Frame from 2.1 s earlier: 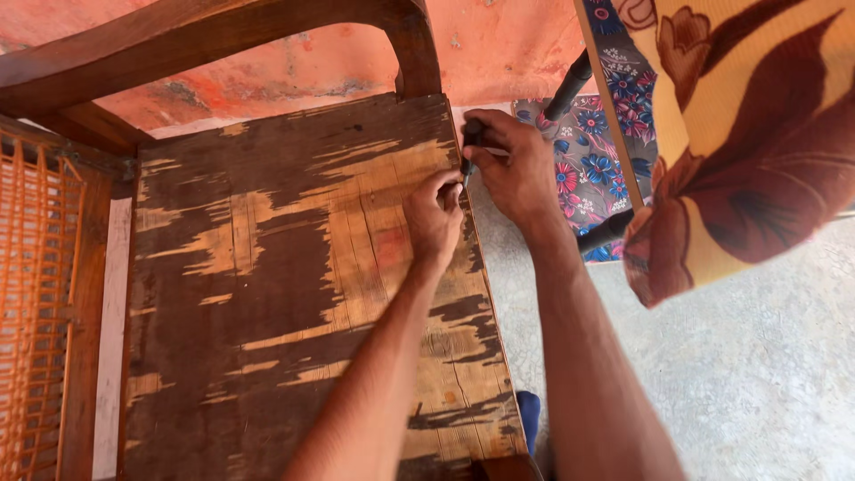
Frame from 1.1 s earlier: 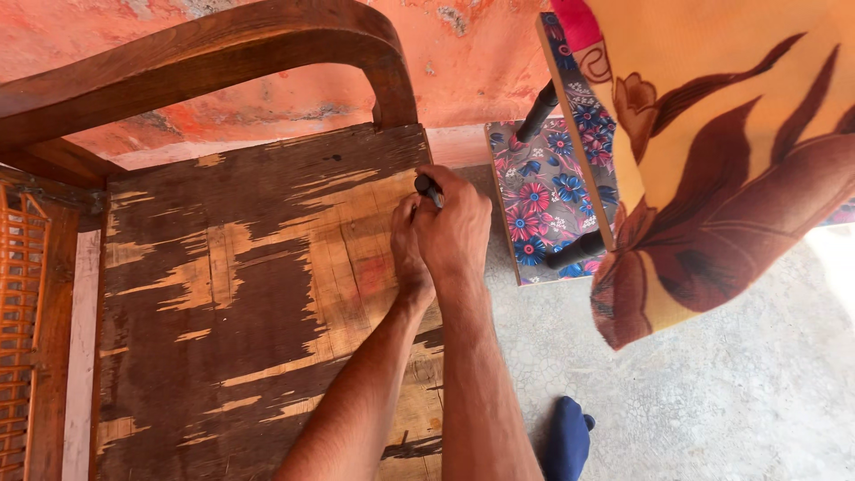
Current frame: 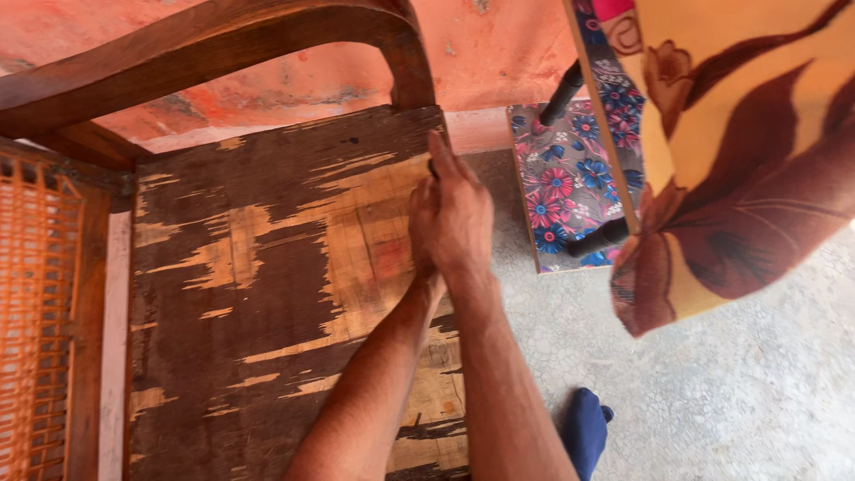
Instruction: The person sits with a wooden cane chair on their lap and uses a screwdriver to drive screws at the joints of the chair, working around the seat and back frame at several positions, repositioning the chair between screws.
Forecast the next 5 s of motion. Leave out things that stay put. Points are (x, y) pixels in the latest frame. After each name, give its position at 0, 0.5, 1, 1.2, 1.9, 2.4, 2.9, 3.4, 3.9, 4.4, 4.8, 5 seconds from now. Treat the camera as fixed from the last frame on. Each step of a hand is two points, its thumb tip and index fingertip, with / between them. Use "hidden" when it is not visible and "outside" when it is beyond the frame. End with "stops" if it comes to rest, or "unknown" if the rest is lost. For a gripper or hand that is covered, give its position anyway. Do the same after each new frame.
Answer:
black-handled screwdriver: (434, 171) (443, 177) (441, 178) (445, 176) (447, 164) (454, 171) (441, 168) (447, 166) (444, 170) (454, 176) (444, 183) (454, 177)
left hand: (459, 201)/(447, 186) (472, 206)/(450, 185) (477, 208)/(444, 178) (480, 209)/(449, 181) (482, 208)/(449, 173) (476, 210)/(451, 178) (480, 206)/(449, 178) (487, 207)/(447, 173) (485, 209)/(452, 175) (483, 211)/(456, 181) (479, 209)/(457, 182) (471, 215)/(451, 189)
right hand: (428, 178)/(434, 129) (438, 168)/(443, 128) (425, 174)/(433, 137) (438, 174)/(436, 138) (447, 173)/(440, 130) (457, 173)/(446, 126) (437, 175)/(431, 136) (435, 170)/(441, 137) (442, 182)/(426, 133) (446, 176)/(437, 134) (443, 184)/(416, 138) (445, 185)/(436, 144)

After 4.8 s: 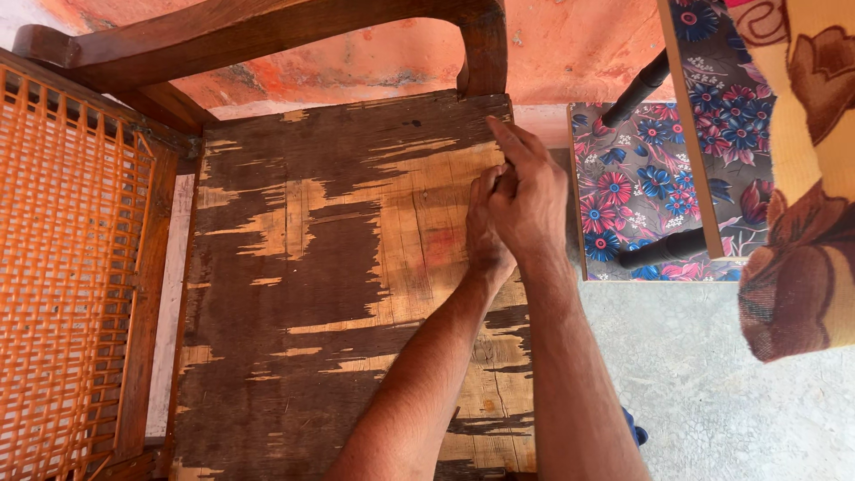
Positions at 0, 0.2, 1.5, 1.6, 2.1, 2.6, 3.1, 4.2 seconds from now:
black-handled screwdriver: (510, 168) (519, 163) (198, 285) (191, 291) (196, 287) (191, 296) (184, 295) (180, 295)
left hand: (540, 199)/(520, 169) (528, 205)/(511, 175) (220, 311)/(219, 305) (223, 308)/(226, 302) (230, 303)/(228, 301) (223, 310)/(226, 302) (220, 312)/(222, 295) (210, 299)/(220, 283)
right hand: (512, 168)/(493, 116) (512, 170)/(509, 125) (159, 300)/(147, 264) (157, 305)/(141, 271) (162, 297)/(132, 264) (158, 297)/(128, 276) (146, 298)/(119, 275) (150, 311)/(126, 287)

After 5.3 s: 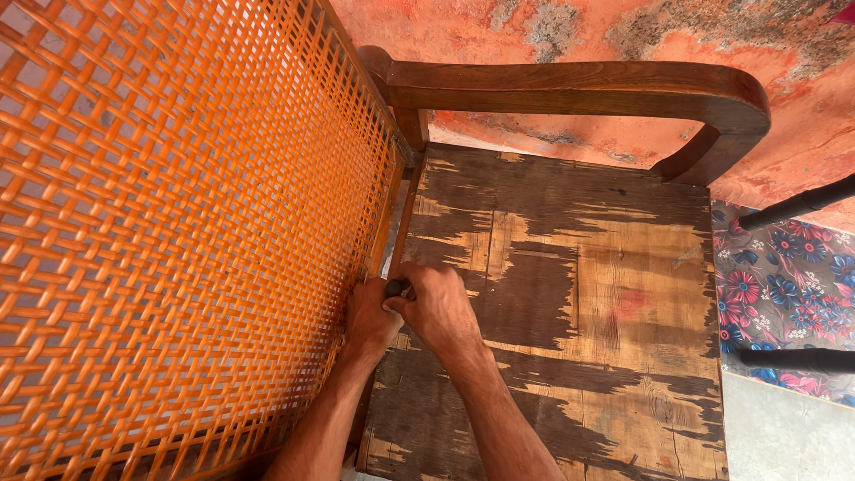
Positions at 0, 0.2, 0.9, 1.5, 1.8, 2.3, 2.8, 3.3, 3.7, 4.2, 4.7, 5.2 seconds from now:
right hand: (387, 304)/(392, 283) (392, 302)/(383, 275) (395, 301)/(376, 278) (396, 298)/(382, 279) (395, 293)/(381, 280) (399, 294)/(376, 282) (402, 290)/(382, 274) (393, 292)/(393, 279) (394, 288)/(387, 277) (401, 286)/(383, 274) (385, 298)/(397, 282) (389, 295)/(396, 283)

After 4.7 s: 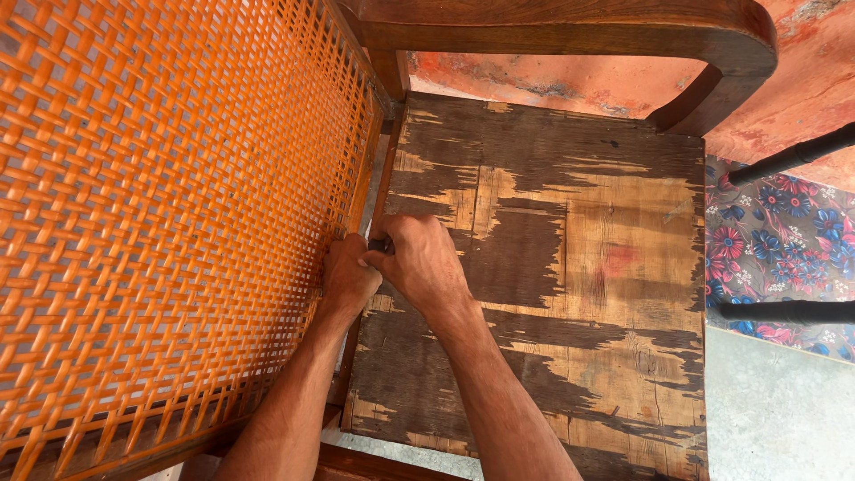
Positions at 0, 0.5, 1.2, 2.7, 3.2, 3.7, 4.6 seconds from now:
left hand: (383, 254)/(371, 265) (375, 257)/(371, 267) (366, 264)/(364, 268) (375, 269)/(376, 264) (377, 273)/(380, 269) stops
right hand: (364, 260)/(377, 242) (369, 257)/(376, 243) (358, 257)/(391, 247) (374, 256)/(381, 239) (382, 252)/(381, 241) (391, 249)/(378, 237) (389, 252)/(386, 243)

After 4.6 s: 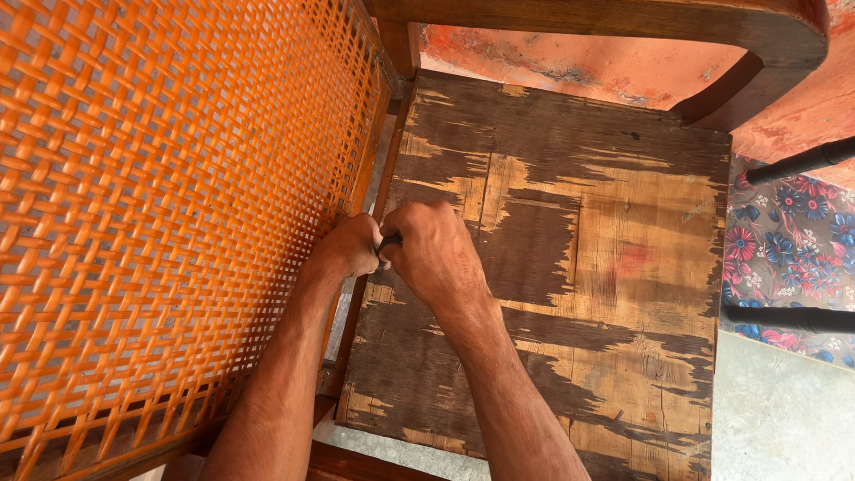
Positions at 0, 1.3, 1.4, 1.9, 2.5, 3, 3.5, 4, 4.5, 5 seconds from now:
left hand: (380, 268)/(381, 266) (373, 266)/(381, 268) (376, 263)/(379, 266) (375, 264)/(382, 265) (376, 261)/(382, 263) (379, 260)/(386, 260) (376, 261)/(381, 255) (380, 263)/(387, 253) (383, 263)/(392, 242) (386, 266)/(388, 255)
right hand: (391, 244)/(387, 234) (378, 248)/(399, 239) (377, 252)/(393, 234) (379, 248)/(401, 237) (382, 245)/(397, 235) (385, 241)/(385, 229) (390, 242)/(377, 222) (393, 236)/(374, 219) (389, 238)/(378, 219) (381, 243)/(393, 234)

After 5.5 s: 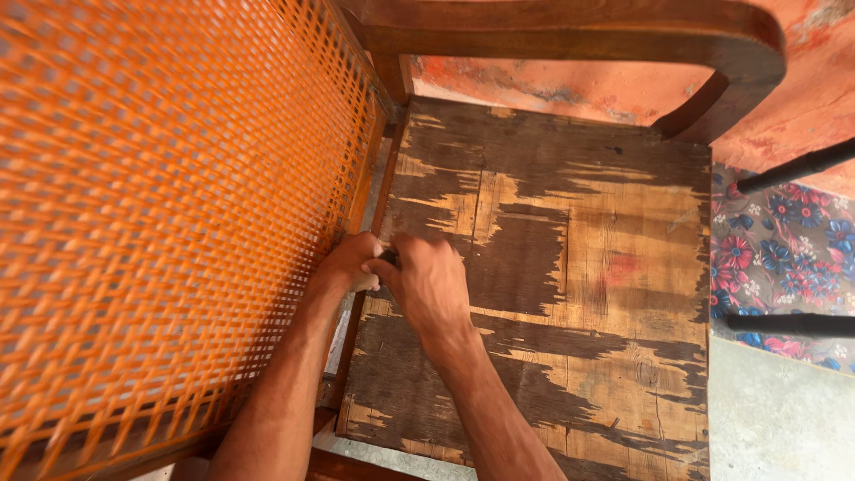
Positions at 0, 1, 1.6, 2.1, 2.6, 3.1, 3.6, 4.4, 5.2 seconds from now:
black-handled screwdriver: (387, 259) (100, 39) outside outside outside outside outside outside outside
left hand: (380, 277)/(382, 279) (16, 45)/(41, 65) outside outside outside outside outside outside outside
right hand: (372, 268)/(395, 262) (179, 61)/outside outside (28, 6)/outside outside unknown

